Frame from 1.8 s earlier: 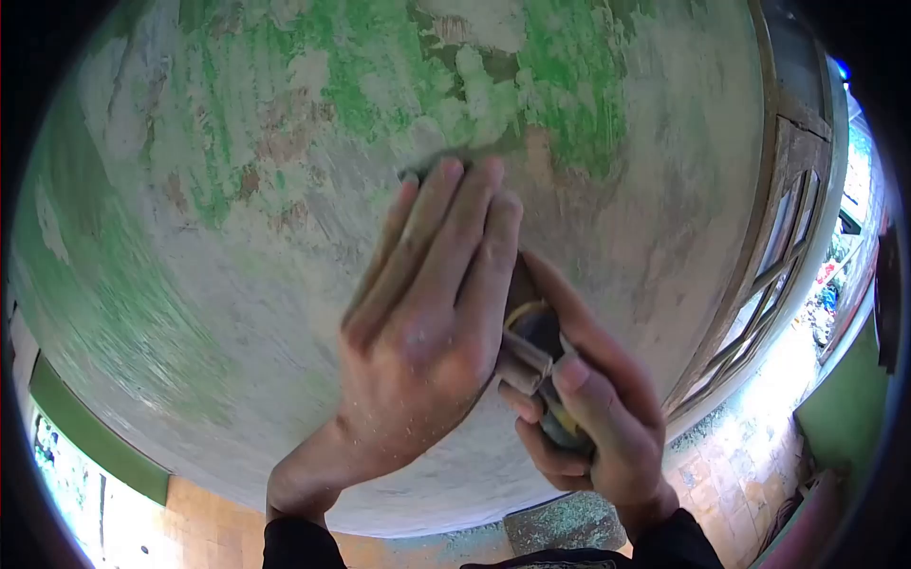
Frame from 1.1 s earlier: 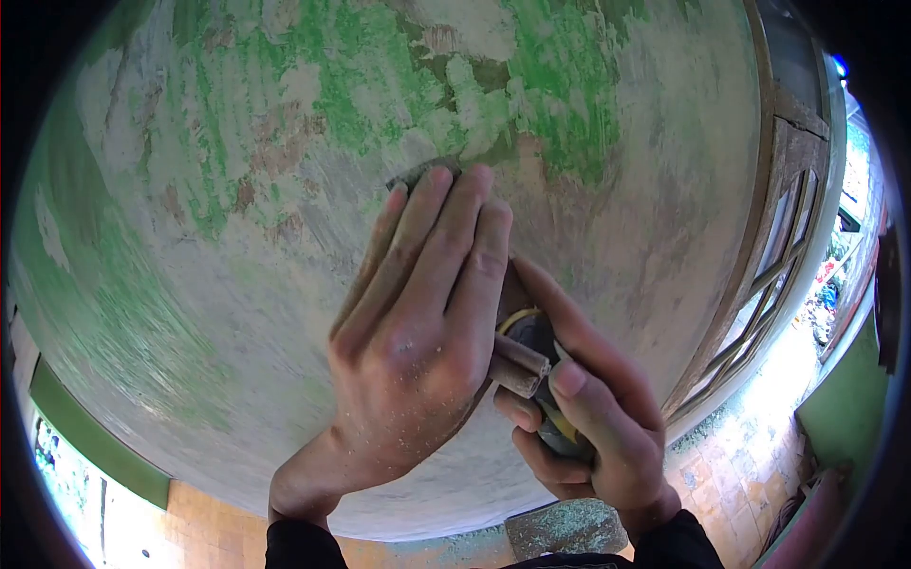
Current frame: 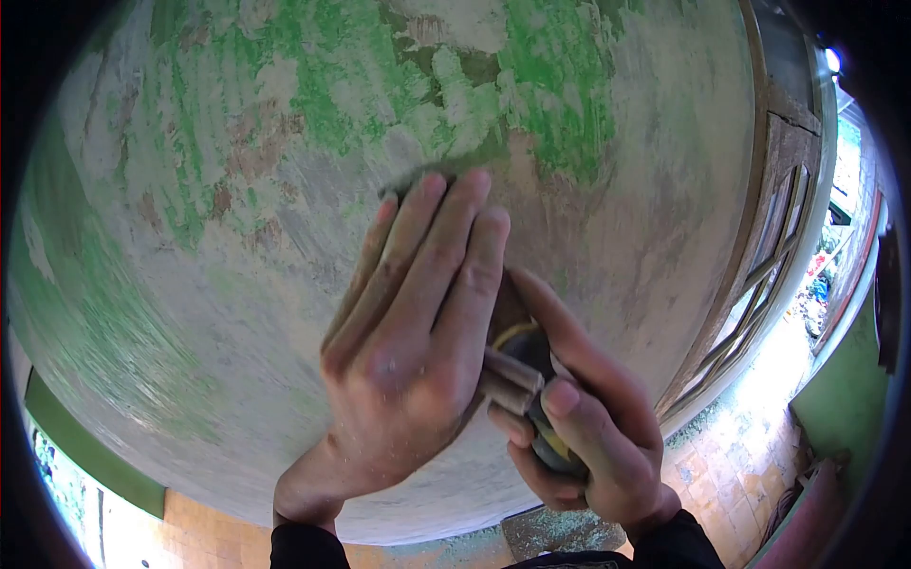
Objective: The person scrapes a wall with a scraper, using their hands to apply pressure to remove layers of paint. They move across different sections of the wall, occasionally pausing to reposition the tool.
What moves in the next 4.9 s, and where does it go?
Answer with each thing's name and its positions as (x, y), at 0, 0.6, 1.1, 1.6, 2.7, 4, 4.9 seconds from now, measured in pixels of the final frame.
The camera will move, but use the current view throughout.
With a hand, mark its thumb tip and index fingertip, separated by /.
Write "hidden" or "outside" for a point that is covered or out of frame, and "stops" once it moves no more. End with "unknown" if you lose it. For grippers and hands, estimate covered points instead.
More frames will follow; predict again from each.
metal scraper with black and yellow handle: (512, 327) (520, 343) (522, 344) (526, 338) (516, 309) (550, 434) (551, 494)
rolled piece of sandpaper: (508, 381) (517, 393) (518, 392) (524, 387) (510, 357) (431, 540) (441, 531)
left hand: (501, 303)/(493, 211) (504, 305)/(494, 217) (500, 303)/(501, 216) (498, 302)/(499, 217) (500, 287)/(497, 195) (454, 466)/(473, 443) (451, 552)/(454, 550)
right hand: (543, 395)/(504, 297) (570, 388)/(516, 302) (565, 393)/(522, 304) (562, 393)/(523, 308) (562, 380)/(517, 293) (584, 457)/(552, 422) (597, 544)/(608, 545)

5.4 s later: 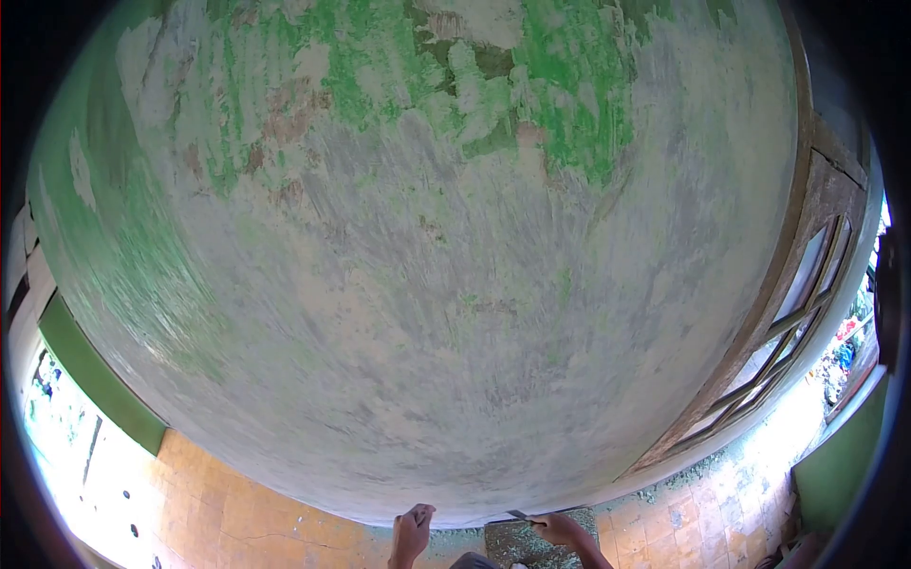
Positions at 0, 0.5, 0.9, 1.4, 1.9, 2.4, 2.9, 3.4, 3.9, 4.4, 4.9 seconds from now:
metal scraper with black and yellow handle: (532, 519) (520, 399) (492, 324) (493, 324) (506, 323) (508, 319) (508, 316) (509, 330) (507, 314) (506, 316) (511, 306)
rolled piece of sandpaper: (420, 516) (367, 483) (462, 374) (466, 374) (494, 379) (494, 373) (498, 364) (498, 375) (500, 360) (497, 359) (502, 348)
left hand: (428, 508)/(430, 508) (378, 417)/(383, 395) (448, 316)/(493, 233) (461, 282)/(502, 209) (460, 288)/(502, 209) (463, 288)/(504, 201) (468, 297)/(504, 197) (467, 301)/(511, 213) (469, 295)/(509, 199) (475, 290)/(514, 197) (485, 291)/(516, 183)
right hand: (532, 529)/(529, 520) (542, 471)/(543, 392) (483, 412)/(515, 297) (473, 410)/(511, 291) (489, 406)/(513, 299) (492, 404)/(510, 295) (488, 401)/(511, 293) (493, 408)/(510, 302) (493, 398)/(515, 296) (496, 402)/(511, 301) (502, 394)/(518, 289)

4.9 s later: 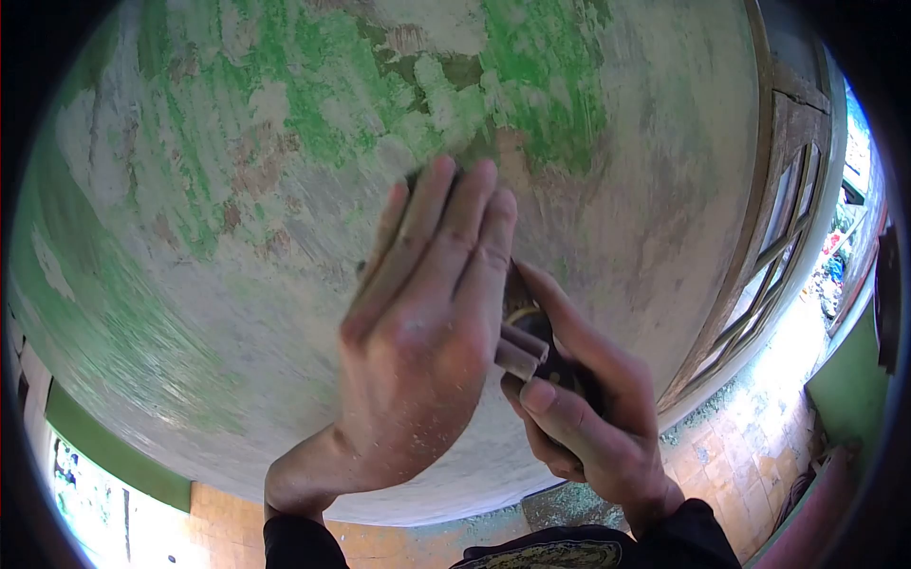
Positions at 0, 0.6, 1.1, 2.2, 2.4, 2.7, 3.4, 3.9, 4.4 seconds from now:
metal scraper with black and yellow handle: (520, 310) (527, 334) (522, 328) (529, 303) (534, 326) (538, 313) (541, 323) (546, 322) (551, 323)
rolled piece of sandpaper: (520, 351) (523, 376) (512, 368) (523, 340) (528, 365) (531, 351) (533, 360) (540, 360) (545, 359)
left hand: (491, 298)/(502, 191) (480, 299)/(515, 206) (479, 295)/(506, 196) (478, 292)/(520, 191) (482, 294)/(522, 199) (488, 295)/(525, 196) (499, 297)/(534, 198) (505, 285)/(538, 180) (505, 280)/(543, 186)
right hand: (530, 395)/(519, 288) (537, 410)/(519, 302) (526, 399)/(521, 287) (542, 397)/(525, 284) (544, 403)/(527, 292) (551, 403)/(533, 291) (548, 401)/(537, 289) (558, 400)/(543, 285) (561, 394)/(546, 281)

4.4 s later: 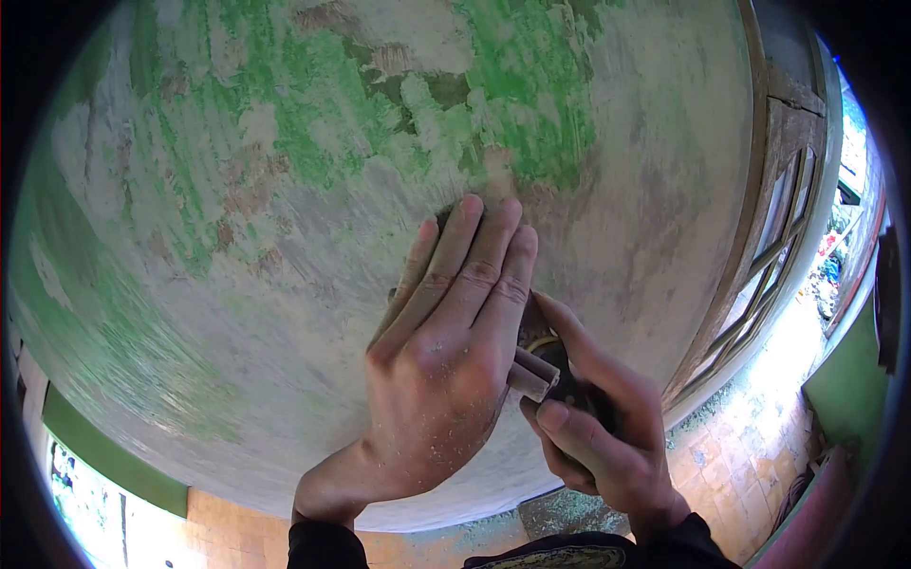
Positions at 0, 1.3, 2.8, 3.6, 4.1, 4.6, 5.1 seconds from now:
metal scraper with black and yellow handle: (537, 340) (536, 321) (549, 325) (622, 473) (627, 485) (630, 493) (570, 463)
rolled piece of sandpaper: (531, 376) (524, 357) (537, 359) (468, 511) (482, 505) (498, 498) (515, 490)
left hand: (492, 298)/(529, 205) (492, 290)/(520, 191) (493, 277)/(536, 184) (478, 508)/(479, 497) (475, 542)/(474, 548) (499, 521)/(500, 528) (530, 475)/(542, 469)
right hand: (546, 410)/(533, 298) (542, 404)/(530, 290) (560, 393)/(543, 278) (633, 497)/(629, 481) (618, 542)/(620, 543) (625, 499)/(628, 498) (594, 481)/(572, 448)

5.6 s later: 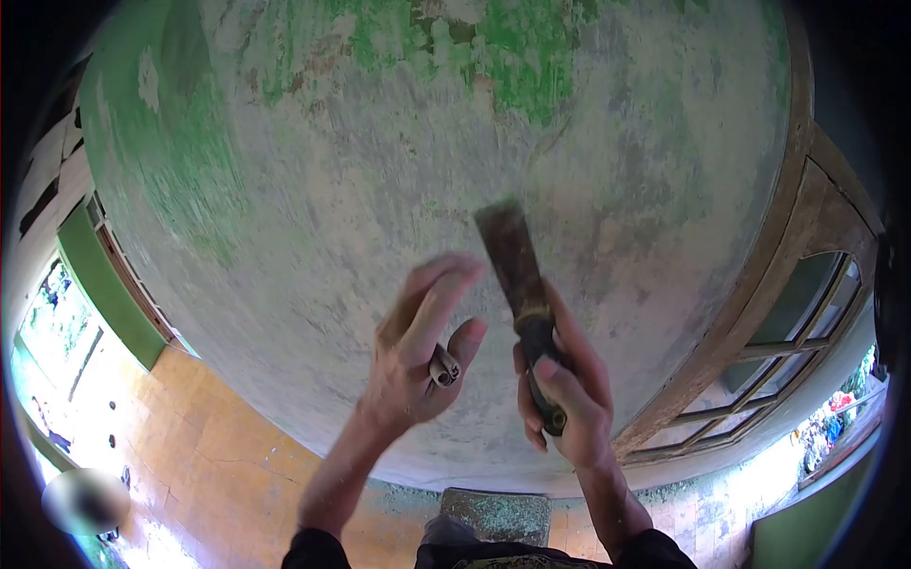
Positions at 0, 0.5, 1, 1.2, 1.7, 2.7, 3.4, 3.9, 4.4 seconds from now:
metal scraper with black and yellow handle: (530, 307) (523, 220) (510, 203) (514, 201) (533, 184) (535, 184) (534, 178) stops
rolled piece of sandpaper: (443, 367) (501, 242) (492, 242) (499, 240) (529, 218) (531, 218) (525, 213) (532, 210) (530, 204)
left hand: (478, 314)/(480, 260) (499, 217)/(553, 150) (510, 185)/(546, 145) (516, 183)/(533, 151) (533, 168)/(539, 143) (534, 169)/(539, 142) (536, 159)/(534, 138) (533, 159)/(536, 137) (529, 163)/(535, 135)
right hand: (534, 367)/(538, 286) (509, 265)/(536, 184) (464, 242)/(529, 180) (463, 226)/(535, 181) (482, 195)/(547, 167) (475, 186)/(554, 159) (473, 185)/(557, 157) (482, 200)/(554, 160) (478, 204)/(556, 160)

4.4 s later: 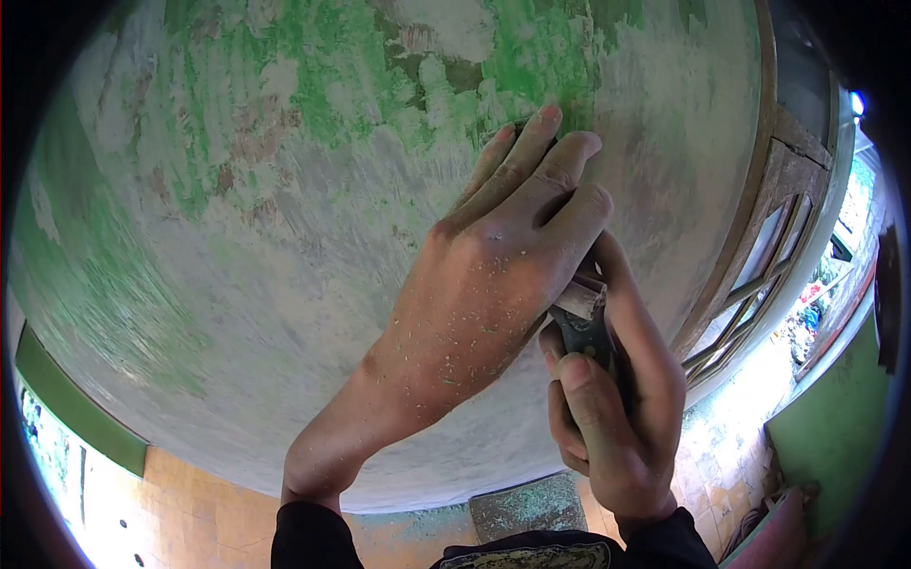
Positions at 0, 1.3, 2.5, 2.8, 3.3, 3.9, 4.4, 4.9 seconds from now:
metal scraper with black and yellow handle: (589, 266) (584, 273) (578, 284) (577, 282) (572, 279) (568, 245) (576, 260) (578, 268)
rolled piece of sandpaper: (579, 297) (575, 299) (570, 310) (568, 308) (564, 307) (563, 270) (567, 287) (569, 293)
left hand: (559, 240)/(575, 216) (560, 236)/(578, 219) (556, 250)/(570, 230) (554, 251)/(570, 232) (551, 248)/(565, 234) (552, 231)/(558, 212) (559, 248)/(571, 226) (557, 254)/(576, 228)
right hand: (572, 352)/(593, 236) (572, 345)/(587, 237) (568, 353)/(579, 247) (564, 359)/(583, 251) (559, 361)/(575, 248) (558, 348)/(573, 232) (565, 357)/(576, 247) (564, 365)/(578, 251)

